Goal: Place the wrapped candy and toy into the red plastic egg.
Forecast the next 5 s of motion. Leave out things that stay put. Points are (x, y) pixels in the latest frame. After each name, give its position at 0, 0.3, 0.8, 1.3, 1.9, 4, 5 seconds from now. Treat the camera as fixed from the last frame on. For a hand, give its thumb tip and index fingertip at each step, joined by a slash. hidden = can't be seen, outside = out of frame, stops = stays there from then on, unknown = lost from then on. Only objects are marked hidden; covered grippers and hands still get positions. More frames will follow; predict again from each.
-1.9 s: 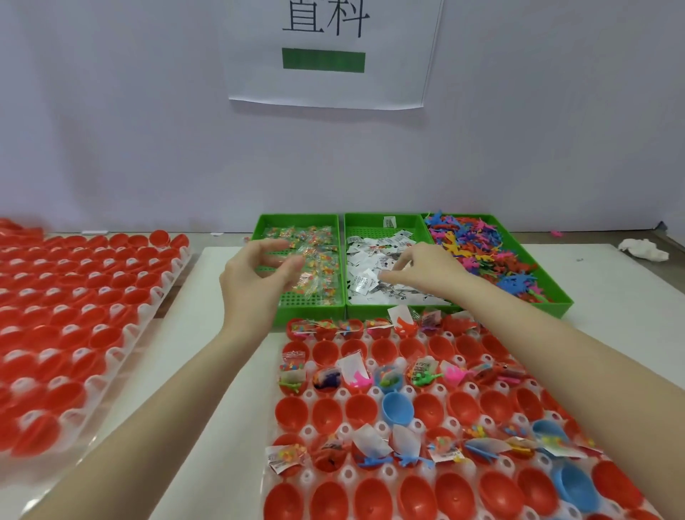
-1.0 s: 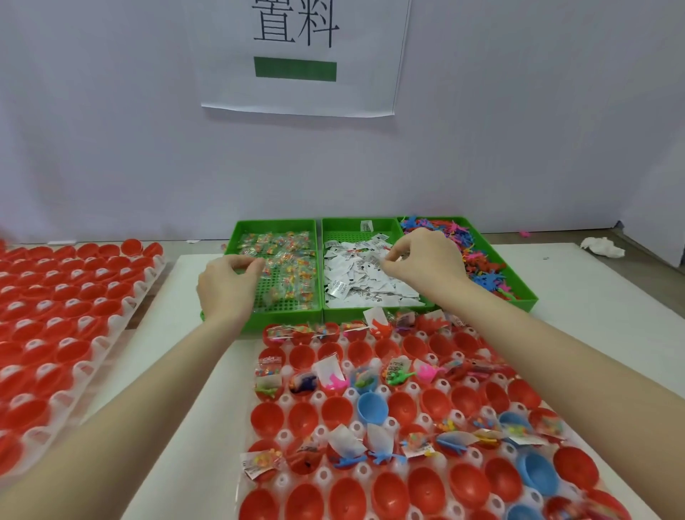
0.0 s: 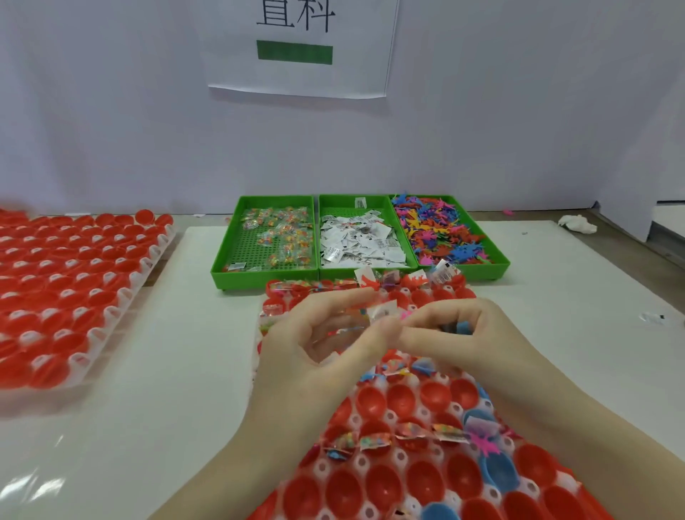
small white printed packet: (383, 315) (384, 347) (426, 411) (435, 436) (427, 457) hidden hidden
light blue plastic toy: (462, 327) (485, 375) (485, 369) (450, 440) (438, 478) hidden hidden
left hand: (417, 332)/(395, 294) (394, 351)/(403, 306) (423, 410)/(440, 409) (430, 435)/(469, 405) (420, 479)/(437, 399) (316, 259)/(306, 241) (295, 226)/(283, 260)
right hand: (370, 358)/(387, 351) (386, 335)/(389, 376) (463, 392)/(444, 299) (452, 425)/(429, 416) (430, 465)/(413, 423) (464, 297)/(465, 310) (418, 256)/(412, 241)

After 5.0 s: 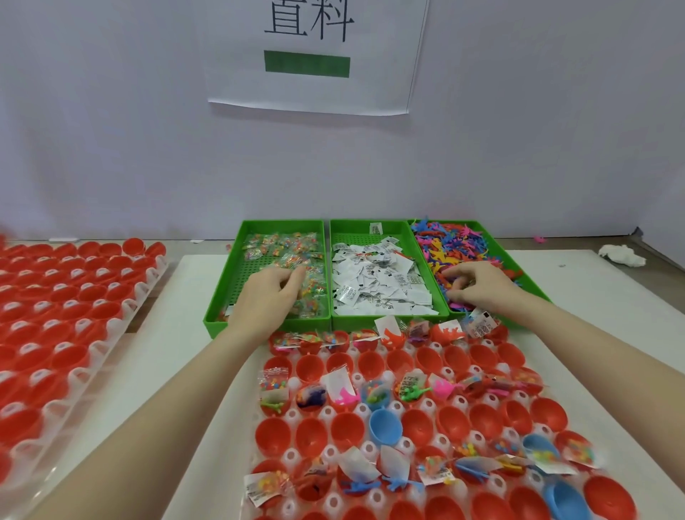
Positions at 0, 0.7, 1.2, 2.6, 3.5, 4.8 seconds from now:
red plastic toy: hidden (463, 272) (457, 259) hidden (521, 334) outside
small white printed packet: hidden hidden hidden (383, 292) (419, 333) hidden
left hand: (304, 262)/(288, 302) (293, 266)/(297, 277) (288, 267)/(296, 277) (300, 273)/(294, 267) (402, 308)/(435, 325) outside
right hand: (445, 295)/(437, 276) (455, 269)/(454, 277) (460, 257)/(443, 257) (379, 283)/(394, 289) (414, 329)/(428, 347) unknown

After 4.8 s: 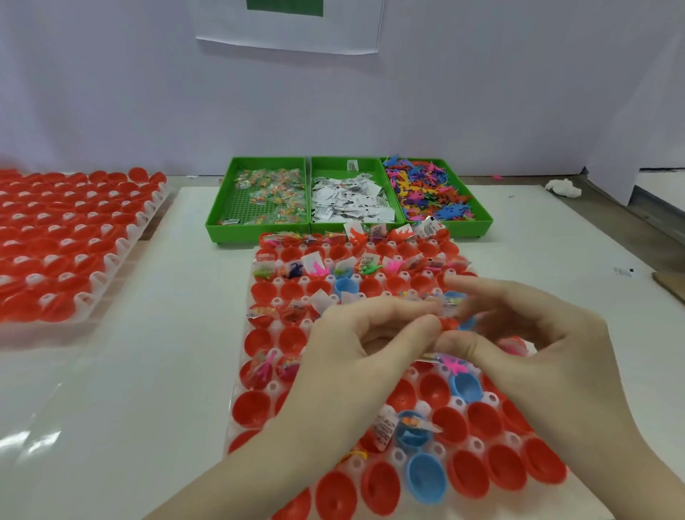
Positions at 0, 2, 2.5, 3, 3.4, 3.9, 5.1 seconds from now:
clear-wrapped colorful candy: hidden hidden hidden hidden hidden (251, 195) (349, 247)
small white printed packet: hidden hidden hidden hidden hidden (363, 208) (374, 250)

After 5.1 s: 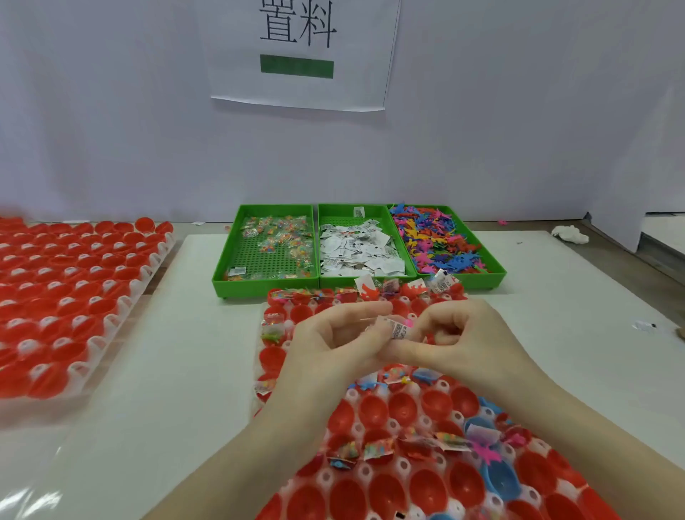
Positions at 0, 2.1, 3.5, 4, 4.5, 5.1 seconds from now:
clear-wrapped colorful candy: (370, 324) (470, 390) hidden outside hidden hidden
small white printed packet: (397, 328) hidden hidden outside hidden hidden
left hand: (395, 322)/(402, 309) (485, 412)/(493, 313) outside (393, 308)/(387, 329) (300, 268)/(274, 250) (282, 253)/(272, 270)
right hand: (381, 355)/(411, 358) (487, 444)/(453, 380) (514, 506)/(477, 507) unknown

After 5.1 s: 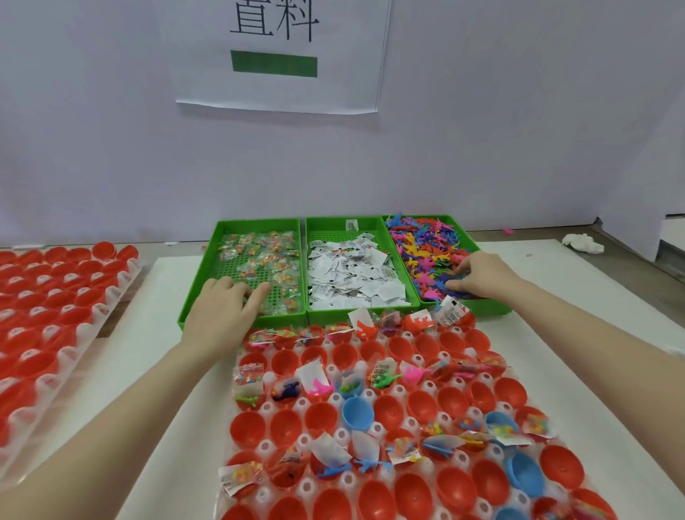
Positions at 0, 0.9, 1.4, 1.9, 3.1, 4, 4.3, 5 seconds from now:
blue plastic toy: (454, 284) hidden hidden hidden (441, 295) (497, 398) (529, 457) outside
small white printed packet: hidden hidden hidden (374, 284) (378, 330) (459, 421) (505, 473) outside
left hand: (263, 281)/(254, 299) (207, 303)/(235, 293) (218, 305)/(248, 296) (221, 301)/(246, 280) (385, 345)/(388, 306) unknown
right hand: (442, 281)/(453, 277) (473, 267)/(461, 232) (392, 253)/(386, 252) (366, 277)/(375, 285) (365, 341)/(370, 322) unknown

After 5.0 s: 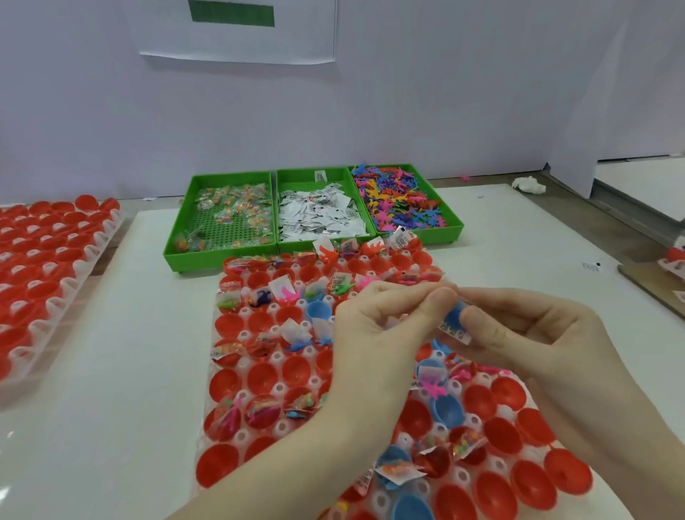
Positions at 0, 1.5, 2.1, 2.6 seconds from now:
blue plastic toy: (455, 316) (505, 437) hidden hidden
small white printed packet: (455, 332) (508, 420) hidden hidden
left hand: (463, 297)/(470, 285) (248, 237)/(228, 246) (240, 232)/(228, 240) (208, 194)/(203, 229)
right hand: (469, 340)/(440, 297) (529, 480)/(476, 402) (398, 225)/(413, 232) (409, 194)/(411, 203)

